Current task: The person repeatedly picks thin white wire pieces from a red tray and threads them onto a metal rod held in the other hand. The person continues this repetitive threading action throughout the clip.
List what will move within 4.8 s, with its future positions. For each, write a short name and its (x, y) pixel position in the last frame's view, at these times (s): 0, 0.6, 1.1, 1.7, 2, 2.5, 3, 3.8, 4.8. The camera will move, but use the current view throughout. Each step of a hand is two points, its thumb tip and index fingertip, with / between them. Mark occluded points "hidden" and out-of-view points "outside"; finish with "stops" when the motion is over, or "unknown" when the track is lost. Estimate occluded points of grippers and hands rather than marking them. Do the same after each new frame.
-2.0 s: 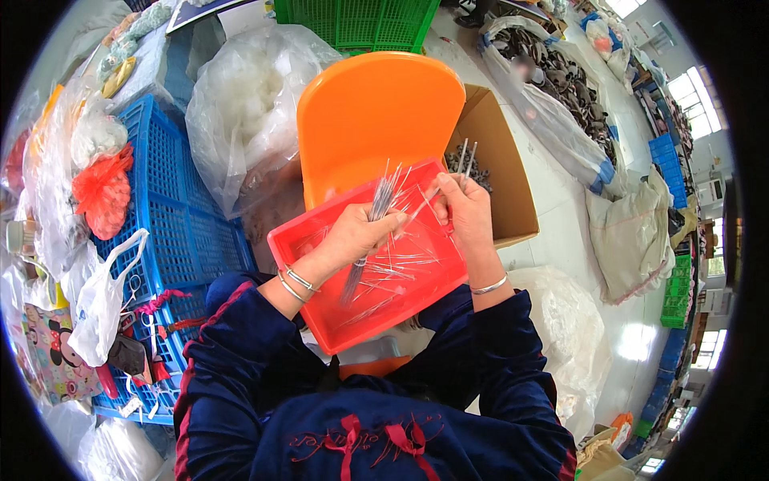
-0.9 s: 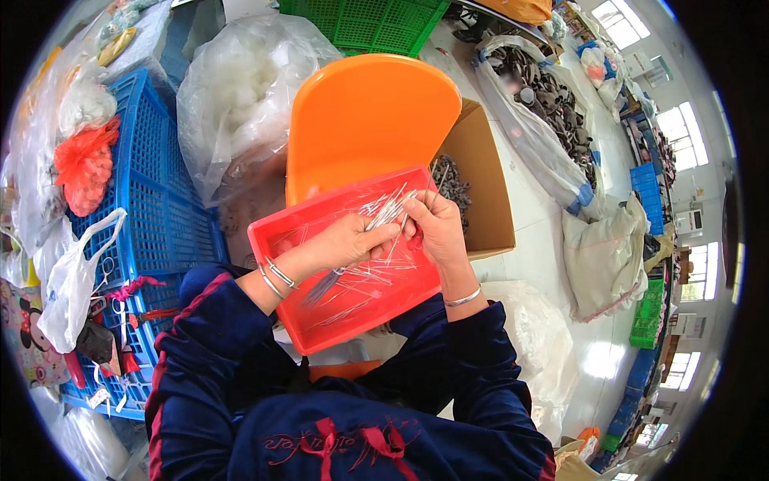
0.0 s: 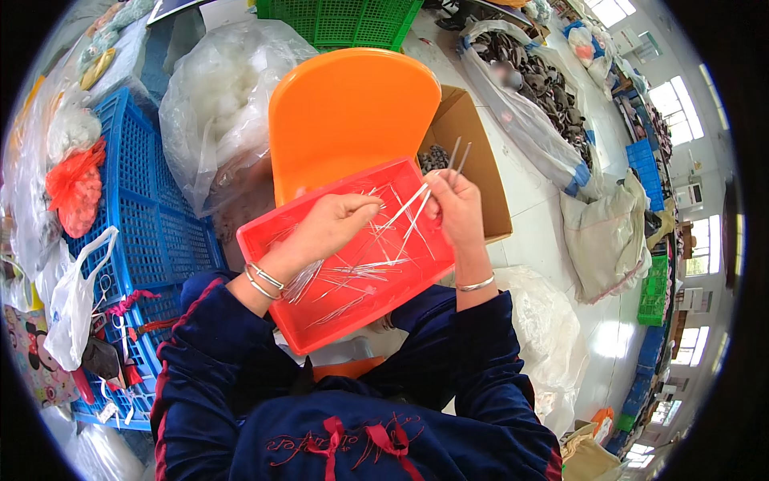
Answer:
red-handled metal snips: (454, 172) (419, 192) (422, 196) (417, 204) (415, 203) (413, 199) (423, 201) (453, 173) (449, 174)
small bunch of thin white wires: (412, 209) (390, 215) (389, 217) (386, 222) (383, 221) (383, 221) (393, 215) (398, 209) (403, 210)
left hand: (376, 212)/(378, 209) (389, 211)/(393, 226) (389, 217)/(391, 232) (388, 223)/(389, 235) (382, 225)/(378, 240) (380, 228)/(377, 243) (385, 232)/(381, 247) (374, 232)/(371, 237) (386, 223)/(388, 235)
right hand: (433, 175)/(430, 183) (402, 186)/(397, 190) (400, 191)/(399, 175) (395, 197)/(391, 184) (392, 198)/(387, 186) (388, 200)/(388, 208) (400, 197)/(401, 207) (436, 168)/(431, 181) (429, 172)/(424, 182)

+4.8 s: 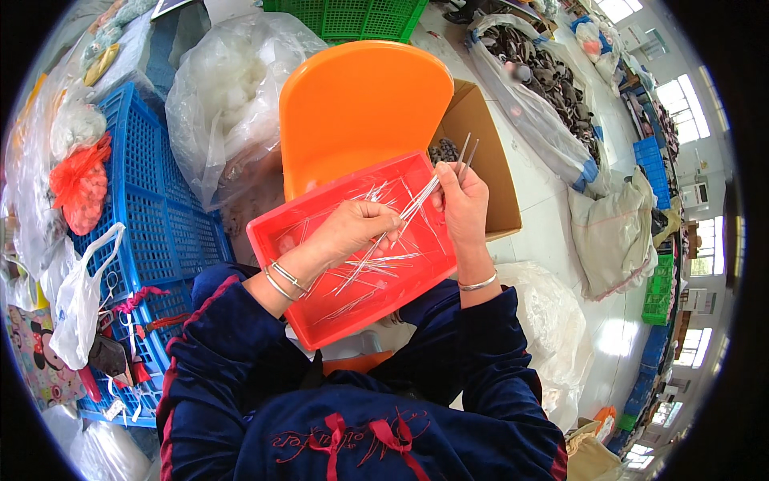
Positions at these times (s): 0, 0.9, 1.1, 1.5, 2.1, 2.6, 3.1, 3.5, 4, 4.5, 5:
red-handled metal snips: (461, 168) (397, 225) (402, 215) (413, 198) (411, 191) (414, 191) (417, 188) (424, 187) (420, 186) (429, 184) (439, 185)
small bunch of thin white wires: (415, 204) (374, 228) (352, 227) (370, 204) (386, 218) (388, 223) (393, 220) (395, 216) (393, 216) (407, 199) (405, 206)
left hand: (397, 217)/(400, 229) (387, 215)/(388, 222) (367, 193)/(369, 202) (364, 178)/(371, 182) (380, 195)/(388, 196) (380, 203)/(383, 210) (380, 197)/(383, 207) (381, 190)/(385, 203) (384, 195)/(383, 199) (385, 202)/(390, 205) (388, 202)/(393, 211)
right hand: (441, 166)/(436, 176) (384, 222)/(388, 218) (395, 214)/(398, 205) (402, 201)/(413, 208) (391, 198)/(391, 206) (394, 204)/(396, 208) (398, 198)/(391, 196) (403, 198)/(396, 197) (405, 194)/(399, 199) (416, 188)/(405, 194) (416, 192)/(403, 191)

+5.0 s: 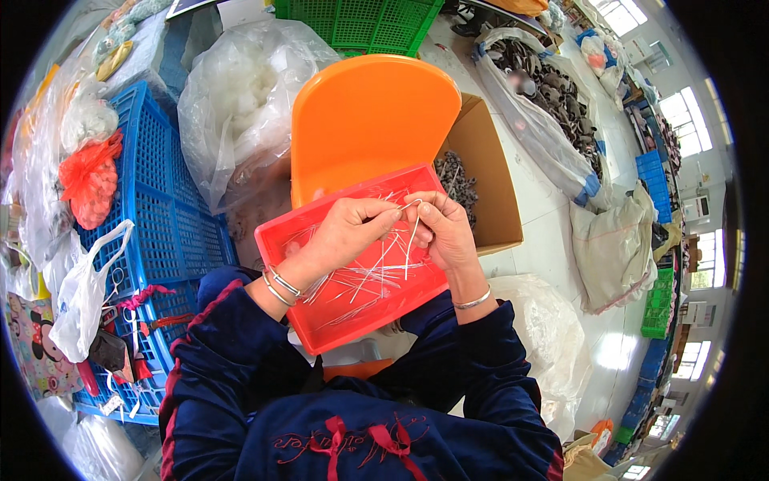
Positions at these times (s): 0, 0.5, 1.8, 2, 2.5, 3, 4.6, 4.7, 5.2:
red-handled metal snips: (445, 197) (447, 199) (419, 219) (423, 222) (424, 223) (424, 223) (434, 210) (435, 211) (461, 189)
small bunch of thin white wires: (411, 216) (403, 222) (397, 236) (401, 238) (405, 243) (410, 235) (406, 225) (406, 223) (413, 218)
left hand: (395, 213)/(400, 221) (398, 217)/(398, 240) (401, 229)/(413, 239) (404, 234)/(417, 249) (406, 240)/(420, 248) (405, 242)/(413, 249) (397, 232)/(405, 233) (397, 230)/(405, 228) (398, 230)/(407, 247)
right hand: (423, 203)/(410, 203) (422, 205)/(416, 207) (418, 220)/(410, 223) (422, 225)/(413, 225) (424, 225)/(419, 227) (424, 227)/(422, 230) (420, 218)/(415, 222) (419, 218)/(414, 224) (442, 197)/(439, 206)

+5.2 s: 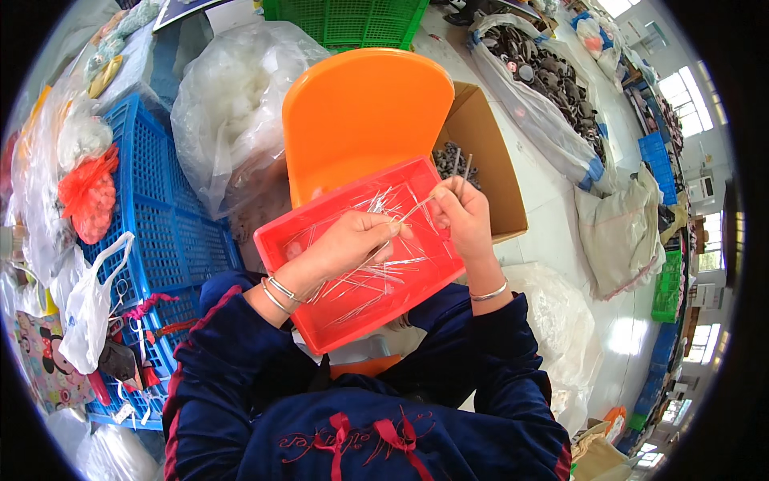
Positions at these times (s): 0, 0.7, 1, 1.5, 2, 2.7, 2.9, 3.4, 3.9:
red-handled metal snips: (459, 180) (437, 196) (436, 196) (440, 191) (474, 178) (439, 194) (439, 196) (446, 195) (464, 212)
small bunch of thin white wires: (411, 213) (405, 220) (401, 219) (403, 215) (435, 201) (416, 229) (412, 232) (407, 215) (427, 211)
left hand: (396, 225)/(407, 243) (393, 234)/(401, 249) (393, 232)/(397, 249) (393, 230)/(399, 245) (371, 216)/(364, 236) (385, 214)/(398, 222) (394, 223)/(395, 222) (401, 214)/(405, 238) (392, 214)/(404, 231)
right hand: (440, 190)/(437, 198) (418, 198)/(419, 212) (415, 198)/(414, 209) (419, 192)/(412, 203) (455, 178)/(458, 196) (416, 201)/(416, 208) (414, 201)/(415, 209) (419, 194)/(418, 201) (454, 185)/(441, 185)

